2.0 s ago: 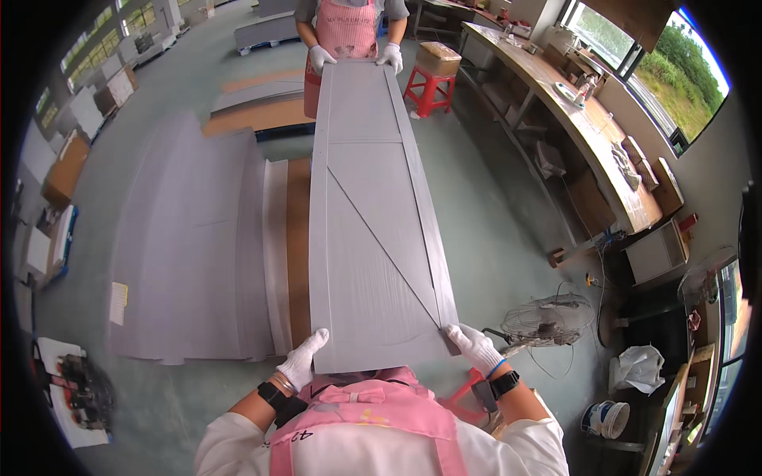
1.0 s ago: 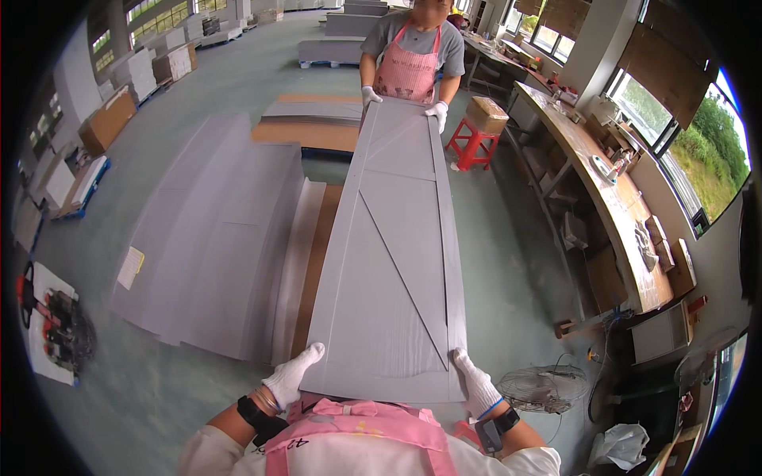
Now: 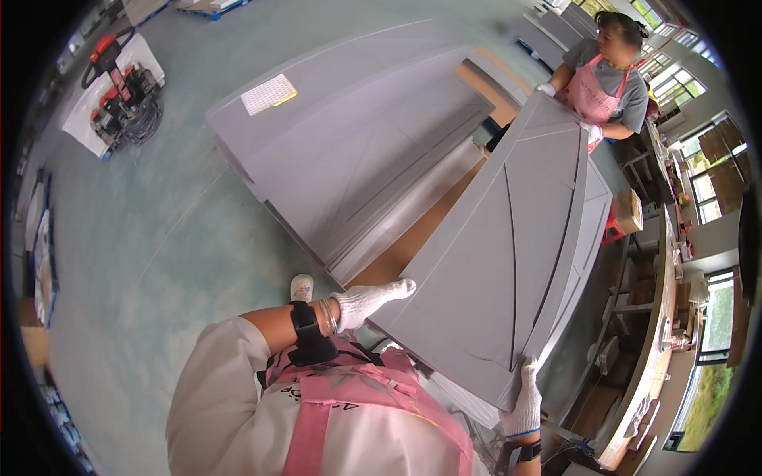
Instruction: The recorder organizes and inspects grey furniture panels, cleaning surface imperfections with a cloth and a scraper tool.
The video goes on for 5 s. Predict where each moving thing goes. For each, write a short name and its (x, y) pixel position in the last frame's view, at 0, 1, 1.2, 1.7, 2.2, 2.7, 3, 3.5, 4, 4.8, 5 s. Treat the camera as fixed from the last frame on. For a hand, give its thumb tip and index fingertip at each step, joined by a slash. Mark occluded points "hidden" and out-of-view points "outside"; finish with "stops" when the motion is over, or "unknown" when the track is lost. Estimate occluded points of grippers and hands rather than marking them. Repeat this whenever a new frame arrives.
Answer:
grey door panel: (506, 244) (408, 197) (405, 200) (409, 194) (412, 194) (411, 191) (413, 188) (410, 194) (382, 169) stops
grey door panel: (589, 244) (589, 244) (589, 244) (589, 244) (589, 244) (589, 244) (589, 244) (589, 244) (589, 244) (511, 294) (510, 288)
left hand: (404, 287)/(400, 292) (301, 207)/(299, 219) (300, 206)/(293, 218) (297, 222)/(302, 227) (303, 226)/(306, 232) (299, 220)/(290, 237) (293, 215)/(290, 231) (290, 213)/(288, 226) (286, 227)/(279, 231) (466, 329)/(450, 322) (468, 328)/(447, 322)
right hand: (530, 364)/(515, 362) (375, 260)/(367, 275) (372, 256)/(368, 274) (380, 262)/(378, 281) (372, 252)/(375, 271) (379, 254)/(377, 273) (379, 255)/(379, 271) (365, 253)/(361, 272) (366, 256)/(367, 256) (503, 402)/(499, 404) (515, 391)/(510, 389)

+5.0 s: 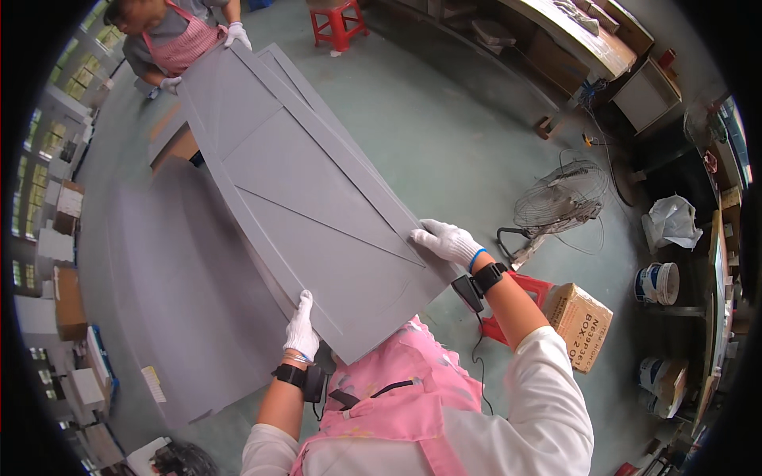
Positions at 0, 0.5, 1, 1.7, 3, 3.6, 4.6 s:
grey door panel: (307, 200) (290, 199) (267, 200) (200, 305) (206, 305) (200, 314) (203, 313)
left hand: (304, 292)/(313, 297) (293, 295)/(313, 299) (296, 321)/(312, 311) (212, 384)/(232, 378) (230, 382)/(251, 387) (230, 388)/(247, 390) (231, 390)/(241, 395)
right hand: (413, 234)/(427, 225) (376, 210)/(388, 197) (374, 211)/(392, 221) (268, 336)/(286, 332) (248, 325)/(270, 312) (237, 329)/(256, 335) (270, 339)/(258, 315)

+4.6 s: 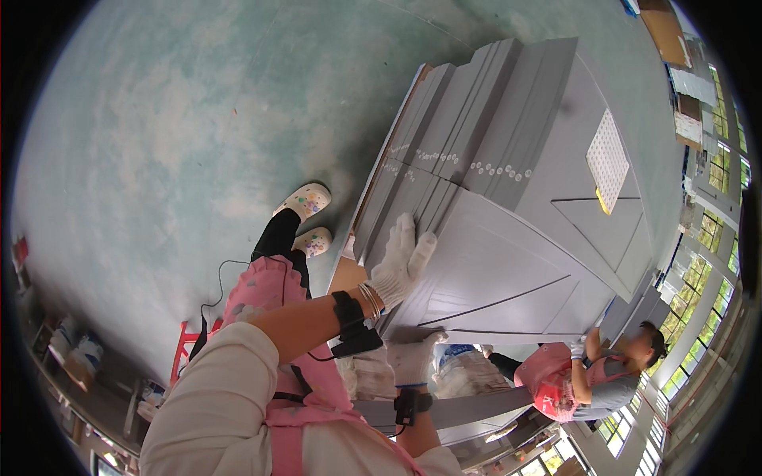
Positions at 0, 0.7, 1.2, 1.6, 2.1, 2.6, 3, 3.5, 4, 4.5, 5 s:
grey door panel: (506, 276) (506, 276) (514, 282) (500, 302) (478, 324) (474, 327) (472, 325) (478, 330) (481, 328) (479, 326) (475, 322)
left hand: (427, 245)/(406, 215) (449, 249)/(406, 216) (440, 257)/(424, 215) (425, 264)/(429, 229) (423, 275)/(431, 230) (415, 221)/(395, 199) (435, 264)/(430, 229) (437, 267)/(435, 233) (436, 271)/(440, 233) (423, 254)/(421, 209) (423, 253)/(418, 207)
right hand: (395, 331)/(424, 330) (428, 327)/(416, 329) (443, 333)/(420, 328) (413, 340)/(420, 343) (394, 349)/(436, 351) (392, 353)/(441, 351) (396, 348)/(435, 350) (413, 353)/(426, 356) (397, 353)/(444, 353) (384, 314)/(380, 307) (378, 307)/(370, 298)

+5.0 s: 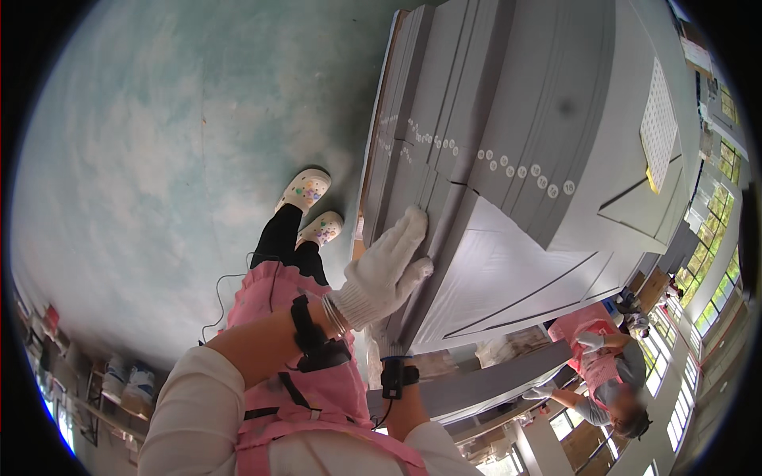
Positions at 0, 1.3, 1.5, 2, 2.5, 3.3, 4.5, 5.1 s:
grey door panel: (506, 286) (503, 168) (503, 168) (503, 168) (503, 168) hidden hidden hidden
grey door panel: hidden (463, 421) (461, 417) (477, 419) (511, 405) (569, 312) (560, 280) (558, 276)
left hand: (430, 268)/(416, 210) (426, 419)/(436, 382) (434, 416)/(442, 381) (406, 423)/(404, 394) (411, 387)/(393, 345) (506, 234)/(475, 203) (501, 320)/(440, 248) (493, 302)/(436, 238)
right hand: (398, 298)/(390, 287) (411, 429)/(414, 426) (417, 417)/(424, 411) (392, 436)/(382, 419) (422, 439)/(409, 412) (468, 377)/(439, 342) (476, 345)/(441, 334) (478, 349)/(446, 339)

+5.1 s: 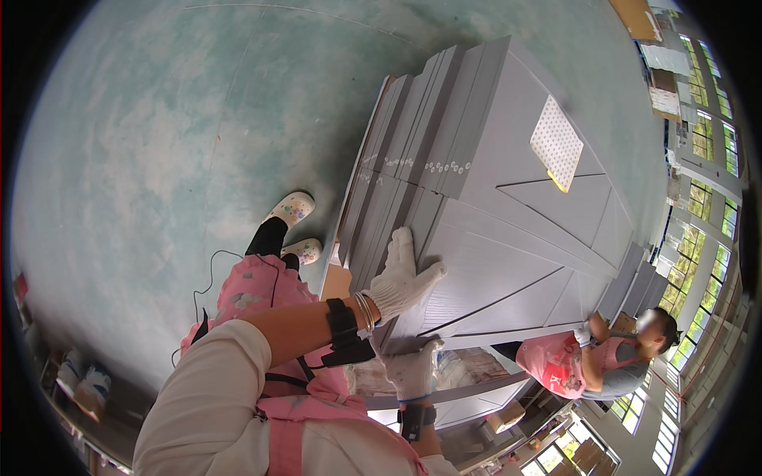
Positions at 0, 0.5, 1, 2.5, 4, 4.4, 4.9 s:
grey door panel: (500, 276) (503, 277) (497, 289) (478, 326) hidden hidden hidden
grey door panel: (470, 407) (470, 407) (470, 407) (430, 405) (495, 288) (498, 292) (491, 281)
left hand: (440, 271)/(399, 231) (439, 271)/(400, 229) (436, 271)/(393, 230) (375, 418)/(363, 397) (424, 277)/(412, 217) (429, 269)/(417, 211) (427, 267)/(402, 200)
right hand: (436, 345)/(407, 337) (424, 347)/(395, 340) (424, 338)/(400, 330) (362, 443)/(346, 435) (429, 353)/(412, 345) (417, 354)/(400, 356) (415, 346)/(395, 344)

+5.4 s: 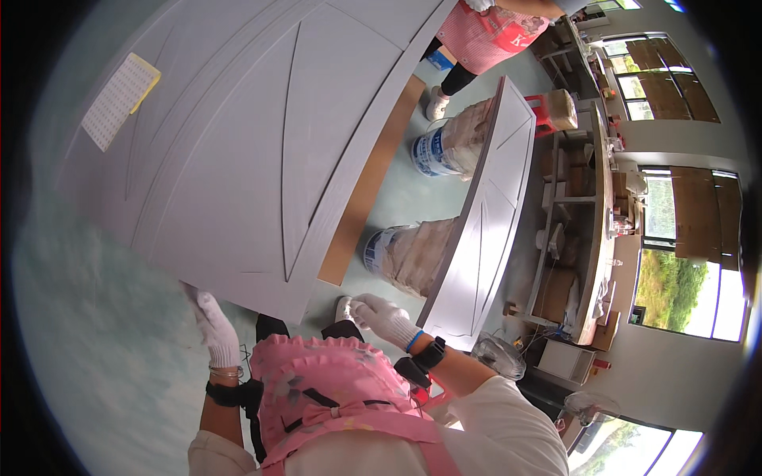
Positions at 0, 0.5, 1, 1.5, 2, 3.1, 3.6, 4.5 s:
grey door panel: (491, 214) (494, 224) (491, 221) (490, 208) (483, 205) (489, 234) (317, 140) (124, 32)
white and yellow sticker sheets: (120, 101) (120, 101) (120, 101) (139, 72) (242, 101) (222, 111) stops
left hand: (203, 293)/(187, 284) (379, 329)/(361, 322) (355, 285)/(334, 261) (143, 93)/(148, 54) (238, 153)/(257, 131) (410, 351)/(391, 339) (195, 357)/(171, 317) (53, 137)/(57, 145)
right hand: (358, 303)/(357, 307) (480, 320)/(485, 321) (468, 325)/(461, 331) (471, 331)/(463, 337) (468, 328)/(459, 334) (479, 332)/(464, 326) (432, 347)/(409, 324) (126, 189)/(141, 197)

